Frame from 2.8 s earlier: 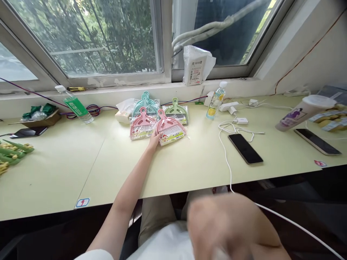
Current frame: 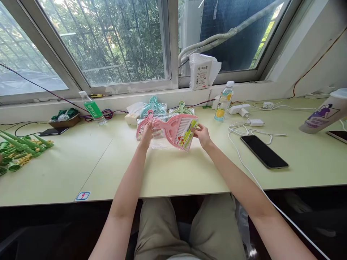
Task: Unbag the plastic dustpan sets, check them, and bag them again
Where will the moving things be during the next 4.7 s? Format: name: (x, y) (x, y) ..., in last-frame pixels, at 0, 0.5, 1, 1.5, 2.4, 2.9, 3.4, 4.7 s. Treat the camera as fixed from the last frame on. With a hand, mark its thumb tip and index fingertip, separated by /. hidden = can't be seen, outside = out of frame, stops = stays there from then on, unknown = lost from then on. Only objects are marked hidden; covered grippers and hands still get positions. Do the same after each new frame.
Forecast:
pink plastic dustpan: (179, 130) (188, 122) (190, 121) (193, 120) (192, 124) (189, 125) stops
small pink brush with white bristles: (177, 129) (187, 119) (188, 118) (191, 117) (190, 121) (187, 122) stops
colorful paper label strip: (188, 135) (193, 129) (194, 128) (195, 129) (195, 130) stops
clear plastic bag: (164, 134) (173, 121) (172, 121) (173, 117) (171, 116) (157, 111) hidden (140, 118)
left hand: (153, 122)/(156, 121) (174, 131)/(181, 130) (178, 136)/(181, 136) (181, 135)/(181, 143) (174, 131)/(174, 132) (155, 125)/(154, 126) unknown
right hand: (189, 127)/(191, 125) (196, 124)/(199, 123) (199, 122)/(202, 122) (199, 123)/(203, 123) (199, 127)/(202, 123) (198, 128)/(199, 123) (196, 130)/(197, 127) (197, 129)/(199, 127)

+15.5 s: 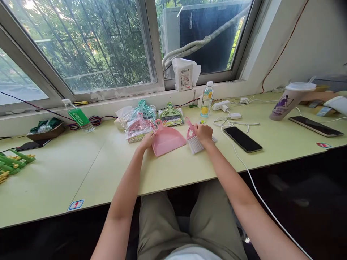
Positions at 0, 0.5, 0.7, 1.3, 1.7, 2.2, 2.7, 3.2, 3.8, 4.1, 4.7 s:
pink plastic dustpan: (168, 140) (169, 143) (169, 143) (187, 144) (185, 146) (187, 145) (187, 144) (187, 144) (188, 144) (188, 145) (188, 148)
small pink brush with white bristles: (195, 138) (197, 140) (199, 141) (185, 145) (184, 147) (186, 145) (186, 144) (186, 144) (187, 145) (187, 145) (187, 148)
left hand: (156, 132)/(156, 139) (159, 136)/(158, 139) (159, 136)/(157, 139) (174, 140)/(174, 145) (168, 140)/(170, 138) (169, 140)/(173, 138) (168, 137)/(172, 136) (171, 140)/(175, 138) (171, 140)/(174, 139) stops
right hand: (195, 125)/(196, 130) (194, 133)/(197, 133) (193, 135)/(198, 134) (179, 139)/(181, 138) (176, 143)/(177, 142) (177, 140)/(178, 139) (177, 139)/(178, 138) (176, 139)/(177, 138) (177, 140)/(178, 139) stops

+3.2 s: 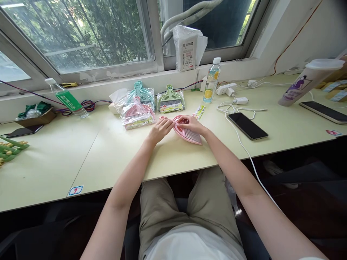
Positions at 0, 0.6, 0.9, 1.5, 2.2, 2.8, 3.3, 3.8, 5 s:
pink plastic dustpan: (188, 131) (189, 131) (188, 132) (189, 135) (188, 135) (189, 134) (185, 134) (183, 127) (170, 119)
small pink brush with white bristles: (187, 131) (188, 131) (187, 132) (188, 135) (187, 134) (188, 134) (183, 133) (182, 125) (169, 117)
colorful paper label strip: (200, 111) (200, 111) (200, 111) (200, 111) (200, 111) (200, 111) (200, 111) (200, 111) (193, 113)
left hand: (170, 126)/(175, 124) (170, 126)/(173, 125) (170, 127)/(174, 126) (170, 128)/(173, 127) (171, 126)/(176, 124) (171, 127)/(176, 126) (170, 121)/(171, 113) (182, 127)/(182, 119) (166, 121)/(165, 117)
right hand: (176, 126)/(177, 124) (177, 127)/(178, 125) (178, 128)/(179, 126) (177, 129)/(179, 127) (177, 128)/(179, 126) (177, 129)/(179, 127) (175, 127)/(178, 125) (183, 114)/(184, 114) (190, 118)/(190, 118)

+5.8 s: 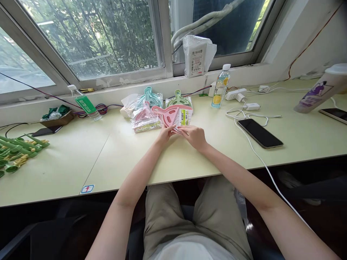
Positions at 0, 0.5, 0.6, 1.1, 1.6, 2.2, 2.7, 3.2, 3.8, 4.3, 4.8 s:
pink plastic dustpan: (175, 118) (177, 117) (177, 118) (180, 118) (181, 119) (179, 119) (180, 118) (181, 118) (181, 120) (180, 121) (186, 120)
small pink brush with white bristles: (172, 117) (174, 117) (175, 117) (178, 117) (179, 118) (177, 118) (177, 117) (179, 116) (178, 118) (177, 121) (183, 118)
colorful paper label strip: (185, 118) (187, 118) (187, 121) (188, 124) (189, 124) (187, 124) (187, 122) (190, 122) (190, 123) (188, 123) (193, 123)
clear plastic bag: (143, 114) (143, 114) (143, 114) (143, 114) (143, 114) (143, 114) (143, 114) (143, 114) (146, 116) (149, 120) (149, 116)
left hand: (178, 125)/(174, 115) (179, 129)/(174, 116) (179, 129)/(173, 115) (179, 129)/(174, 115) (181, 131)/(177, 116) (178, 129)/(175, 116) (179, 129)/(175, 116) (179, 126)/(177, 117) (155, 122)/(157, 119) (159, 124)/(163, 123) (154, 117)/(158, 120)
right hand: (180, 130)/(177, 129) (182, 126)/(178, 128) (185, 123)/(180, 124) (187, 123)/(190, 120) (188, 122)/(194, 121) (187, 124)/(185, 123) (186, 123)/(186, 119) (187, 124)/(188, 120) (187, 125)/(188, 121) (187, 127)/(187, 122) (192, 125)/(193, 121)

